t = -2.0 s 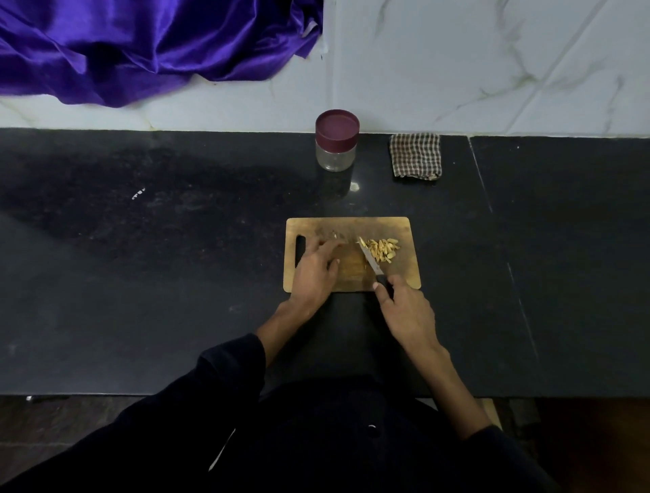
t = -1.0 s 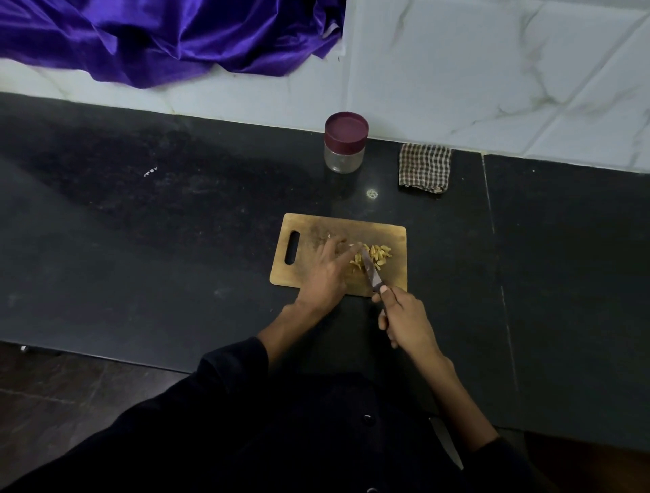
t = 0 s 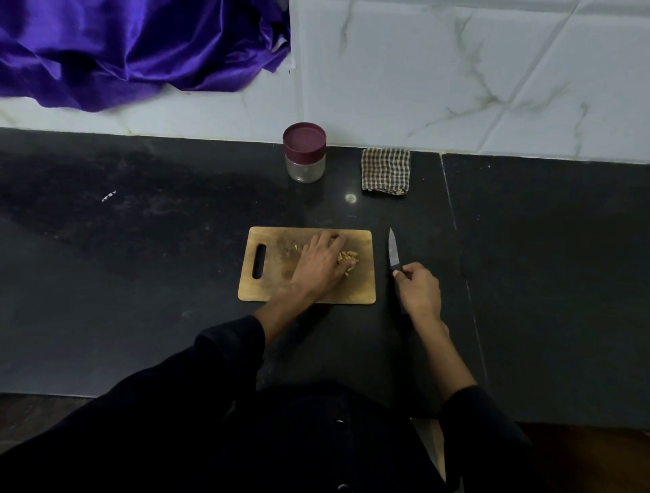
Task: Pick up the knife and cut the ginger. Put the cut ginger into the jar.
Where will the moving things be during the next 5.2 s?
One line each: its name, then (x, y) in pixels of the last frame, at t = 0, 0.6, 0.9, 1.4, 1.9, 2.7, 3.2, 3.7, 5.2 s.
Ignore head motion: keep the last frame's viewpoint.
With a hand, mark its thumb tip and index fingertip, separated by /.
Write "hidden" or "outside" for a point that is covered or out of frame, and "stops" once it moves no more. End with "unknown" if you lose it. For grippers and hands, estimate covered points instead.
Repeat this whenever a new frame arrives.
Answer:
small black-handled knife: (396, 268) (395, 273) (394, 274) (392, 283) stops
clear jar: (306, 169) (306, 169) (306, 169) (306, 169) (303, 170) (295, 233) (303, 252) (297, 253) (359, 261)
maroon jar lid: (305, 141) (305, 141) (305, 141) (305, 141) (297, 138) (326, 232) (333, 248) (326, 254) (433, 292)
left hand: (352, 259)/(347, 235) (344, 260)/(341, 236) (339, 264)/(336, 239) (312, 207)/(298, 174) (289, 176)/(276, 146) (285, 213)/(280, 200) (292, 220)/(307, 230) (288, 221)/(304, 232) (362, 234)/(368, 247)
right hand: (398, 269)/(403, 267) (394, 276)/(405, 277) (399, 271)/(405, 271) (312, 185)/(334, 164) (282, 149)/(303, 120) (321, 217)/(323, 219) (323, 248)/(334, 220) (321, 256)/(337, 215) (419, 308)/(451, 265)

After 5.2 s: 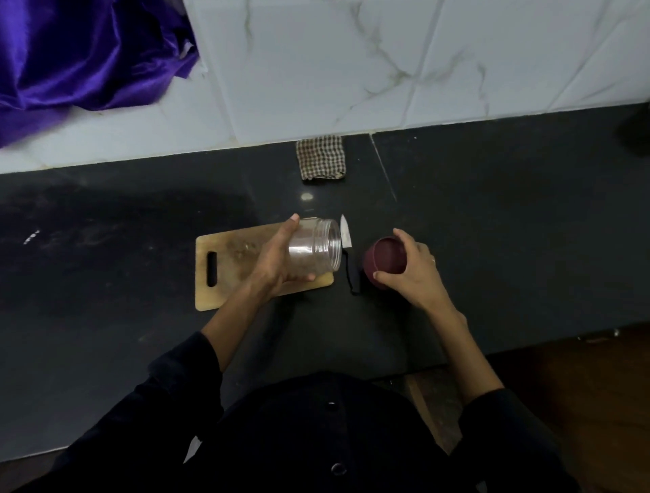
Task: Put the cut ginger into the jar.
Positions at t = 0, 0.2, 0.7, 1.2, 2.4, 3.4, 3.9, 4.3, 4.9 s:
clear jar: (310, 246) (317, 248) (300, 249) (241, 243) (236, 249) stops
maroon jar lid: (386, 261) (386, 267) (398, 270) stops
cut ginger pieces: (290, 256) (290, 256) (290, 256) (290, 256) (290, 256) (280, 254) (267, 258) stops
left hand: (303, 217)/(314, 231) (309, 218)/(321, 230) (283, 220)/(302, 234) (220, 255)/(212, 235) (259, 271)/(224, 233) stops
right hand: (373, 277)/(395, 232) (373, 285)/(393, 239) (321, 256)/(341, 213) (234, 261)/(243, 199) (299, 264)/(297, 233) (288, 230)/(288, 221) (241, 229)/(231, 221) (308, 236)/(296, 229) (288, 257)/(279, 254)

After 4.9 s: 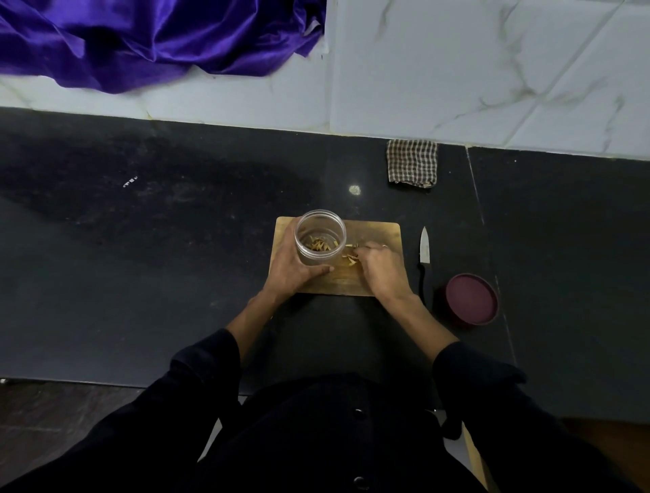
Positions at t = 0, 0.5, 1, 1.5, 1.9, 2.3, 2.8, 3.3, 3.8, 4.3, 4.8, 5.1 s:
cut ginger pieces: (352, 256) (363, 257) (351, 257) (361, 258) (350, 255) (366, 256) (359, 260) (365, 259) (356, 215) (320, 241) stops
right hand: (363, 258)/(354, 252) (375, 240)/(373, 231) (325, 219)/(323, 208) (373, 230)/(364, 226) (345, 259)/(343, 246) (381, 250)/(369, 243) (359, 261)/(355, 244) (370, 254)/(362, 249) (358, 219)/(355, 211) (361, 222)/(355, 218) (375, 255)/(363, 257) (373, 243)/(363, 238)

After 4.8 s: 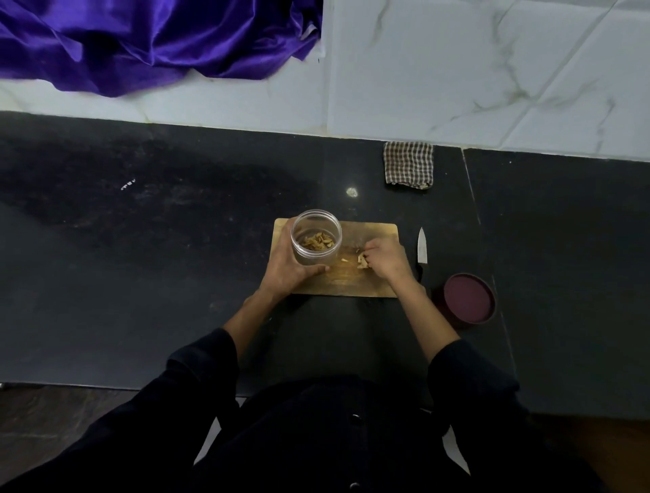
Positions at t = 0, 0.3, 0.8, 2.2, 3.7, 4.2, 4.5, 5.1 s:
maroon jar lid: (469, 298) (469, 298) (469, 298) (469, 298) (469, 298) (466, 295) (459, 280) (351, 210)
left hand: (331, 269)/(304, 220) (331, 269)/(304, 220) (330, 270)/(304, 219) (330, 270)/(304, 220) (374, 275)/(381, 234) (415, 296)/(425, 259) (400, 292)/(409, 254) (305, 248)/(282, 205)
right hand: (373, 256)/(361, 258) (371, 244)/(361, 239) (353, 253)/(352, 252) (382, 246)/(381, 241) (403, 260)/(400, 246) (437, 309)/(462, 269) (433, 292)/(461, 253) (334, 230)/(338, 173)

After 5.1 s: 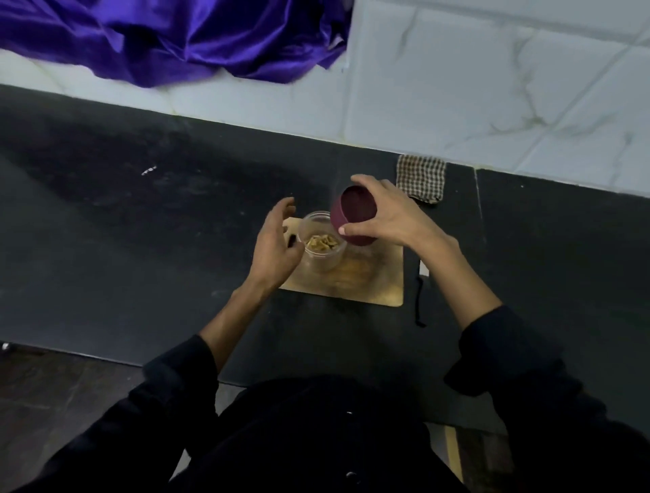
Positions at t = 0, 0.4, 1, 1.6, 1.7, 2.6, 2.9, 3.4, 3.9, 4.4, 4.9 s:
clear jar: (321, 242) (317, 250) (328, 249) (327, 245) (325, 244) (326, 241) (326, 245) (326, 246) (329, 248) (329, 255) (332, 234)
maroon jar lid: (356, 213) (320, 223) (342, 225) (346, 226) (347, 227) (351, 228) (351, 232) (352, 234) (356, 234) (354, 240) (348, 210)
left hand: (309, 246)/(292, 203) (340, 276)/(306, 227) (343, 269)/(320, 217) (338, 266)/(320, 210) (337, 265)/(321, 210) (340, 264)/(325, 206) (339, 268)/(326, 210) (338, 268)/(328, 211) (343, 271)/(331, 213) (344, 279)/(331, 220) (347, 249)/(324, 197)
right hand: (338, 232)/(349, 178) (320, 245)/(305, 197) (326, 232)/(336, 199) (345, 247)/(340, 197) (343, 241)/(344, 196) (347, 253)/(352, 196) (345, 256)/(352, 199) (345, 263)/(354, 201) (344, 265)/(347, 204) (341, 267)/(348, 209) (332, 229)/(359, 182)

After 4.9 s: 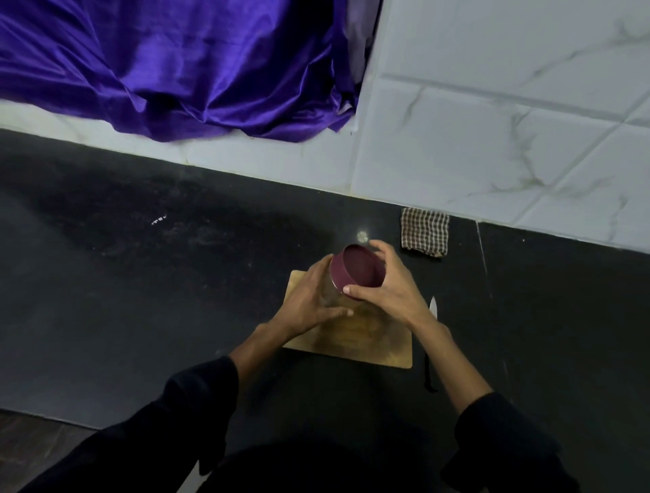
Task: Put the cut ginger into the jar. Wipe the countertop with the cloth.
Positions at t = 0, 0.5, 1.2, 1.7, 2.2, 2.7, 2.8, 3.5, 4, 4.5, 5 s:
clear jar: (340, 291) (353, 236) (353, 231) stops
maroon jar lid: (357, 269) (358, 210) stops
checkered cloth: (425, 232) (425, 232) (425, 232) (425, 232) (425, 232) (425, 230) (424, 229) (431, 251) (381, 284) (370, 291) (372, 257)
wooden cutting board: (349, 321) (349, 321) (349, 321) (349, 321) (349, 321) (349, 321) (349, 321) (349, 321) (349, 321) (349, 321) (328, 298)
left hand: (357, 311)/(334, 256) (344, 239)/(327, 204) (336, 248)/(326, 226) (371, 284)/(366, 280) (417, 265)/(415, 229) (421, 263)/(420, 230) (421, 264)/(420, 232) (396, 295)/(394, 256) (307, 303)/(296, 304) (296, 295)/(287, 292) (282, 275)/(278, 261)
right hand: (343, 292)/(369, 243) (345, 224)/(369, 187) (349, 227)/(377, 194) (396, 280)/(411, 256) (446, 253)/(454, 251) (435, 227)/(441, 233) (432, 229)/(438, 233) (426, 252)/(423, 246) (371, 282)/(372, 274) (362, 288)/(365, 278) (371, 252)/(372, 239)

